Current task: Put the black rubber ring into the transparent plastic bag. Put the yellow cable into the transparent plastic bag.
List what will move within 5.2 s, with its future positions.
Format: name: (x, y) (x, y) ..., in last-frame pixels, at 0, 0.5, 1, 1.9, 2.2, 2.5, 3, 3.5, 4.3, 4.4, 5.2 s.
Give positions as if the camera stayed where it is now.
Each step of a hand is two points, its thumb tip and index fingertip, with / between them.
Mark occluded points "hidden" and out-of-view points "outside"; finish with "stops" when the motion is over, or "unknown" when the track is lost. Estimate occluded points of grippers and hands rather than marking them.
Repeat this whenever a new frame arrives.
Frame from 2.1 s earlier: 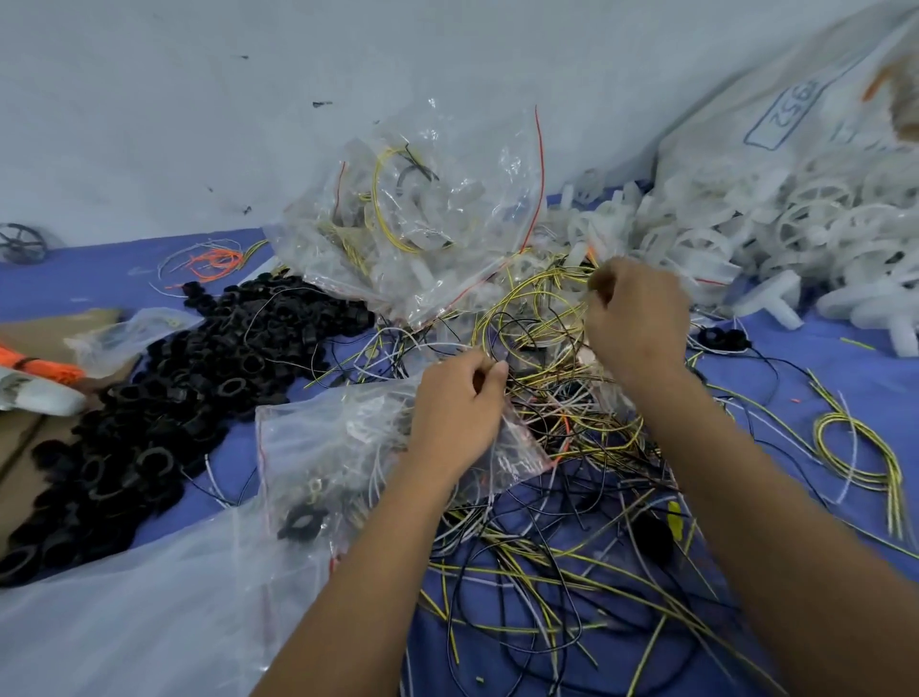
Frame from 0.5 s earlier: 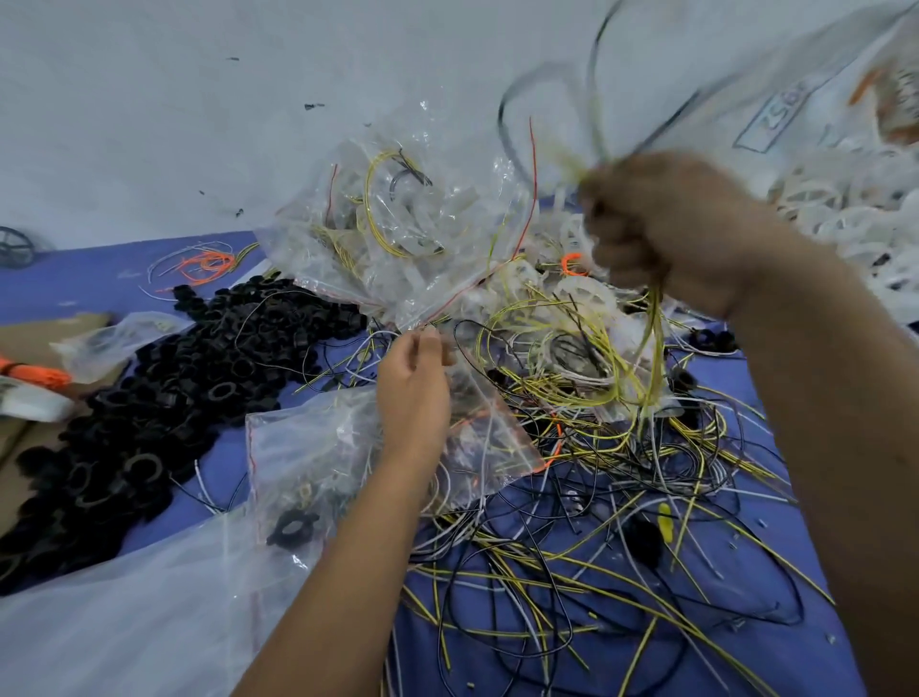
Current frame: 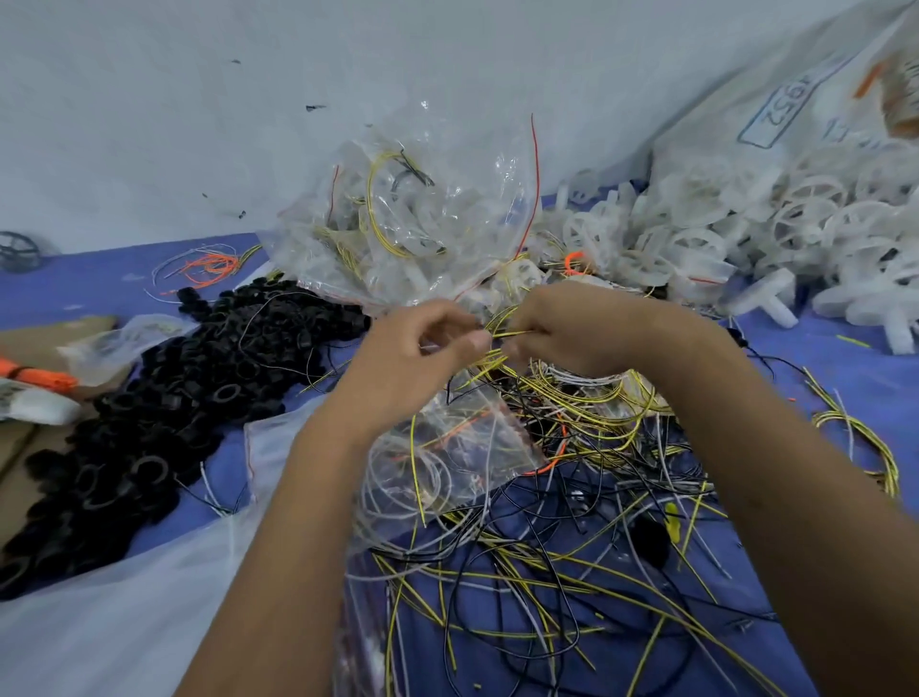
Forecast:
loose yellow cable loops: (553, 377) (563, 356) (621, 406) (603, 454) stops
yellow cable bundle: hidden (528, 317) (528, 317) (544, 311) (574, 278) (580, 288) (587, 297) (577, 296) (686, 174) (774, 96) (556, 201)
small black cable coil: hidden hidden (577, 348) (577, 348) (583, 324) (577, 328) (568, 337) (565, 338) (532, 313) (498, 326) (542, 339)
small white cable coil: hidden hidden hidden (572, 363) (579, 346) hidden hidden hidden (557, 321) (553, 368) (553, 368)
left hand: (483, 329)/(481, 336) (489, 352)/(484, 364) (575, 478)/(565, 457) (593, 441)/(568, 432) (530, 304)/(519, 363) (595, 331)/(543, 269) (561, 343)/(536, 302) (550, 338)/(530, 306) (529, 334)/(519, 329) (494, 354)/(502, 343) (556, 249)/(549, 275)
right hand: (510, 343)/(524, 372) (549, 297)/(549, 353) (623, 281)/(633, 327) (599, 338)/(635, 355) (610, 299)/(635, 316) (598, 303)/(611, 317) (597, 320)/(605, 338) (592, 314)/(594, 340) (727, 161)/(726, 192) (815, 116)/(817, 139) (577, 181)/(599, 232)

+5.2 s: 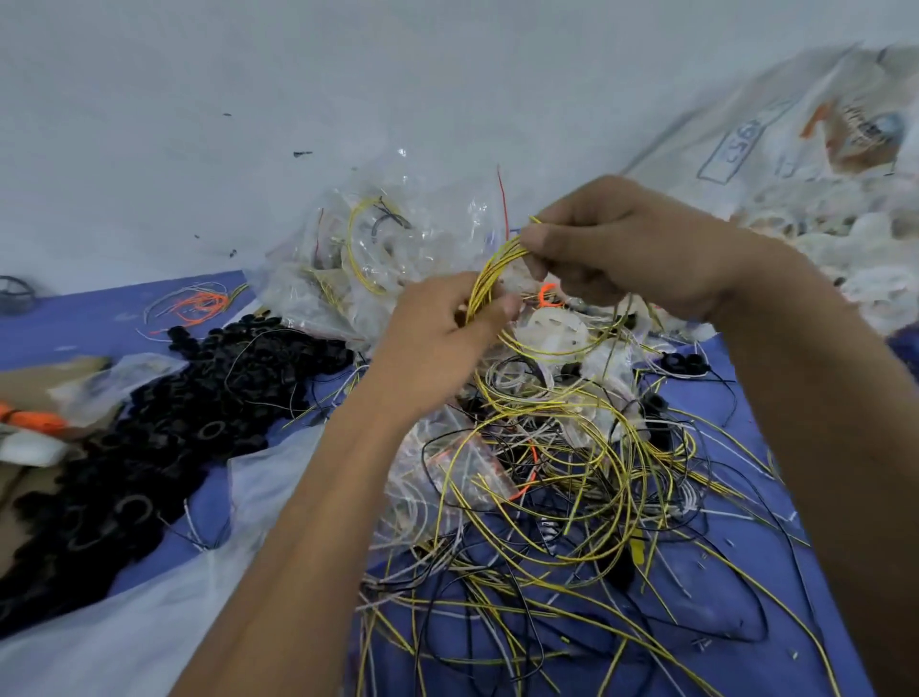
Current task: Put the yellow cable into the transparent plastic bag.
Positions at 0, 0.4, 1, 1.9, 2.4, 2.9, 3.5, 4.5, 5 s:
transparent zip bag: (409, 481) (409, 481) (409, 481) (349, 487) (283, 499) (329, 511) (320, 503) (325, 500) (323, 489)
yellow cable bundle: (503, 259) (459, 317) (444, 368) (480, 379) (488, 353) (486, 297) (415, 395) (424, 360) (430, 440)
left hand: (513, 294)/(509, 317) (462, 354)/(468, 384) (399, 331)/(418, 378) (383, 372)/(384, 410) (422, 413)/(380, 446) (389, 440)/(390, 454) (372, 408)/(361, 419) (369, 423)/(360, 441) (362, 403)/(354, 417)
right hand: (526, 236)/(547, 281) (492, 294)/(501, 329) (466, 366)/(436, 394) (492, 383)/(486, 414) (508, 356)/(509, 401) (496, 308)/(480, 345) (440, 387)/(460, 411) (450, 352)/(485, 389) (453, 420)/(476, 438)

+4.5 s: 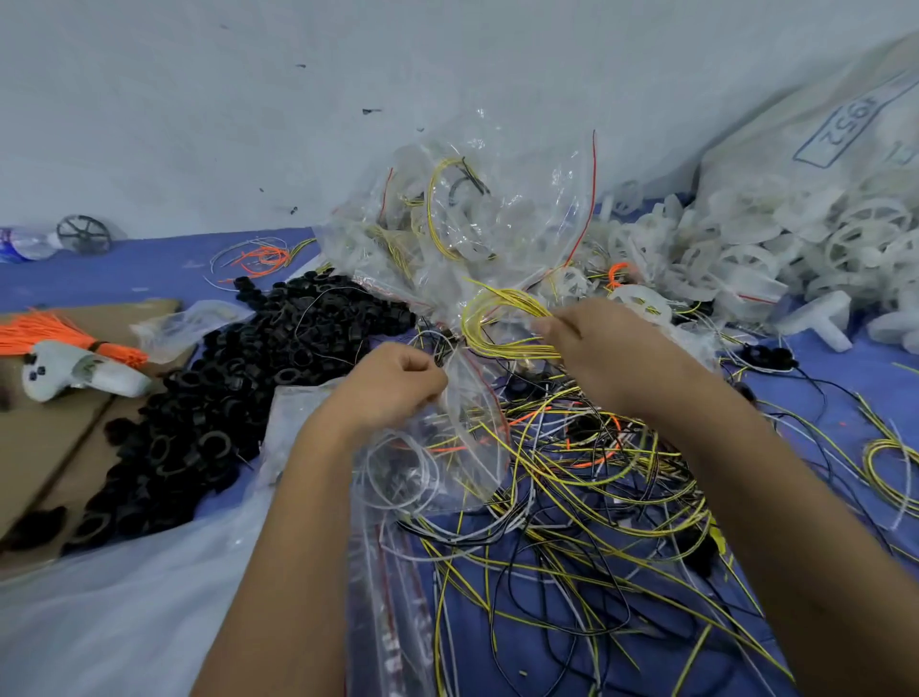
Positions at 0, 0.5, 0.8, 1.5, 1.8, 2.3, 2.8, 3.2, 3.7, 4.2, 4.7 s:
transparent zip bag: (402, 453) (405, 442) (407, 442) (424, 455) (413, 449) (420, 447) (419, 453) (405, 442) (405, 441) (415, 437) (407, 435)
yellow cable bundle: (510, 323) (503, 406) (472, 439) (474, 448) (442, 442) (448, 464) (455, 434) (425, 445) (412, 446) (437, 427) (414, 442)
left hand: (438, 384)/(433, 401) (436, 363)/(431, 375) (463, 350)/(450, 371) (491, 349)/(487, 367) (449, 354)/(437, 364) (458, 376)/(443, 382) (459, 385)/(446, 394) (469, 369)/(454, 376) (466, 382)/(459, 391) (465, 377)/(453, 384) (471, 344)/(459, 362)
right hand: (536, 318)/(573, 358) (527, 389)/(552, 409) (517, 414)/(526, 426) (428, 416)/(440, 417) (441, 414)/(432, 424) (477, 465)/(508, 451) (477, 396)/(480, 412) (474, 391)/(472, 399) (492, 452)/(534, 464) (522, 350)/(516, 355) (460, 400)/(456, 410)

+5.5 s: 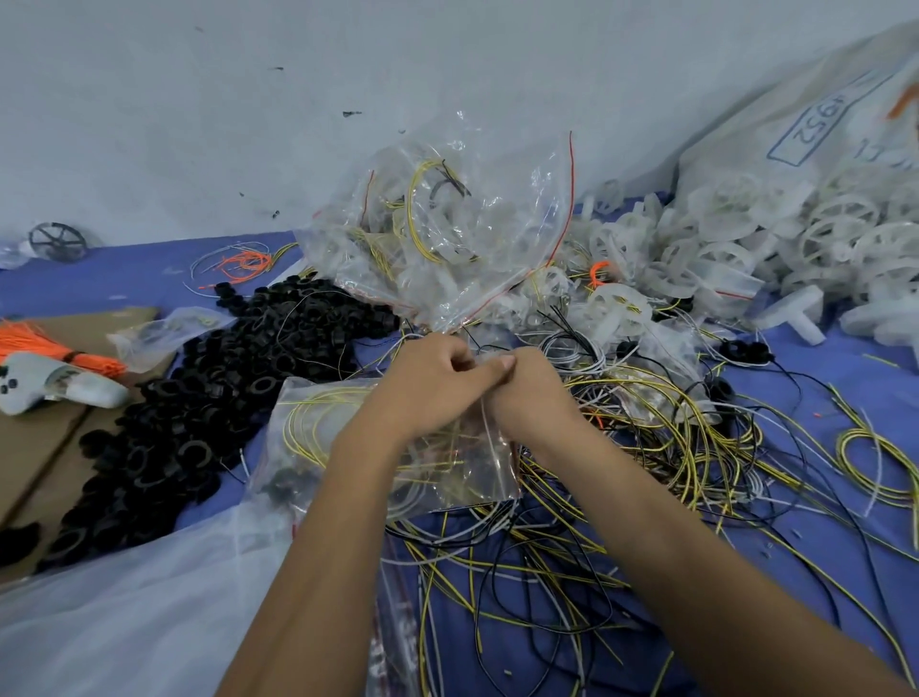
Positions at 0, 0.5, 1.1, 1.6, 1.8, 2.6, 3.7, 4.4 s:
yellow cable bundle: (345, 431) (367, 425) (369, 430) (369, 430) (369, 430) (369, 430) (369, 430) (358, 436)
small black cable coil: hidden hidden (547, 335) (539, 367) (539, 366) (522, 360) (533, 357) (591, 335)
small white cable coil: hidden hidden (548, 359) (543, 387) (544, 387) (532, 375) (541, 392) (575, 371)
left hand: (510, 358)/(466, 392) (484, 360)/(483, 384) (511, 341)/(511, 358) (507, 371)/(507, 362) (506, 371)/(506, 362) (496, 363)/(500, 357) (507, 359)/(511, 359) (524, 376)/(474, 382)
right hand: (491, 396)/(473, 406) (563, 327)/(558, 331) (560, 344)/(569, 336) (559, 358)/(557, 361) (567, 354)/(558, 357) (561, 361)/(540, 360) (548, 365)/(541, 389) (601, 335)/(611, 321)

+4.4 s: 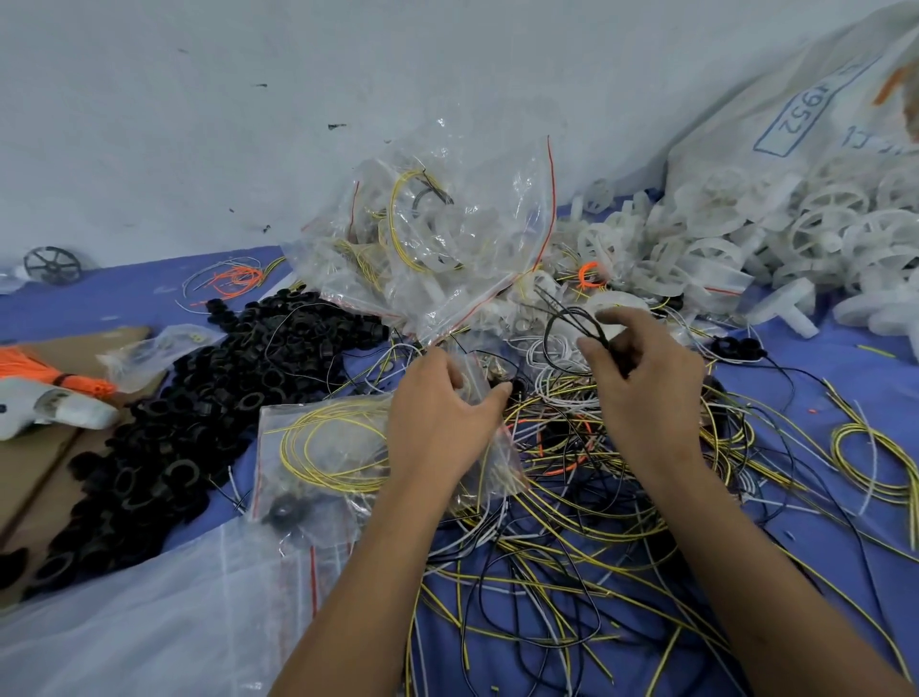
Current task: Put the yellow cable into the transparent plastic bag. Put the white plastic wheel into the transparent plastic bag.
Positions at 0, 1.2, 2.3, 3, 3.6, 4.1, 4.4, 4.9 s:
transparent zip bag: (376, 457) (394, 457) (395, 436) (395, 431) (384, 441) (404, 438) stops
yellow cable bundle: (342, 448) (364, 471) (358, 446) (379, 438) (349, 442) (356, 440) stops
small black cable coil: (574, 338) (439, 419) (402, 409) (412, 411) hidden hidden hidden hidden
white plastic wheel: (615, 308) (615, 308) (615, 308) (615, 308) (615, 308) (615, 308) (615, 308) (580, 321)
left hand: (510, 381)/(460, 389) (460, 367)/(446, 389) (300, 385)/(308, 396) (297, 310)/(305, 332) (474, 337)/(473, 370) (506, 354)/(498, 381) (544, 385)/(515, 380) (527, 390)/(489, 387)
right hand: (584, 337)/(594, 323) (469, 382)/(464, 380) (480, 382)/(470, 387) (471, 404)/(484, 391) (489, 405)/(464, 399) (520, 388)/(504, 386) (616, 342)/(606, 277) (608, 311)/(603, 299)

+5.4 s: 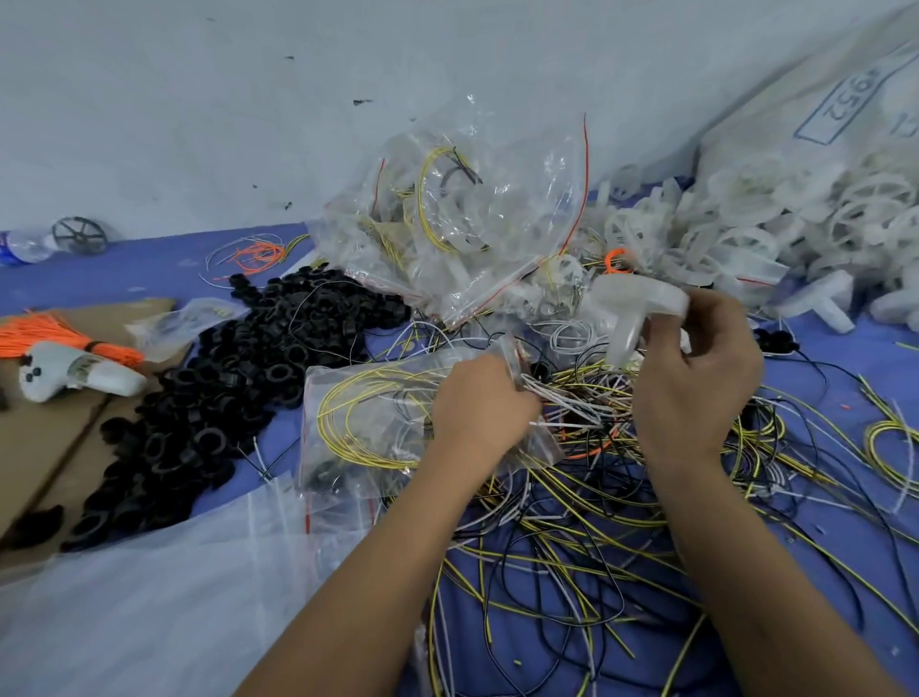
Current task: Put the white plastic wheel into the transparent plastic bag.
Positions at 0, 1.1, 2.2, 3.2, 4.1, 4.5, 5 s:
yellow cable bundle: (376, 418) (392, 436) (369, 423) (362, 419) (366, 437) (364, 433) (372, 427)
white plastic wheel: (632, 309) (576, 373) (593, 343) hidden (413, 412) (401, 415) (415, 406)
left hand: (519, 398)/(505, 400) (488, 344)/(476, 370) (496, 354)/(484, 375) (533, 341)/(520, 361) (546, 344)/(534, 362) (514, 354)/(503, 370) (536, 380)/(530, 399)
right hand: (673, 301)/(664, 299) (590, 354)/(563, 331) (601, 335)/(616, 319) (528, 385)/(523, 371) (513, 416)/(495, 399) (517, 418)/(501, 430) (642, 292)/(630, 283)

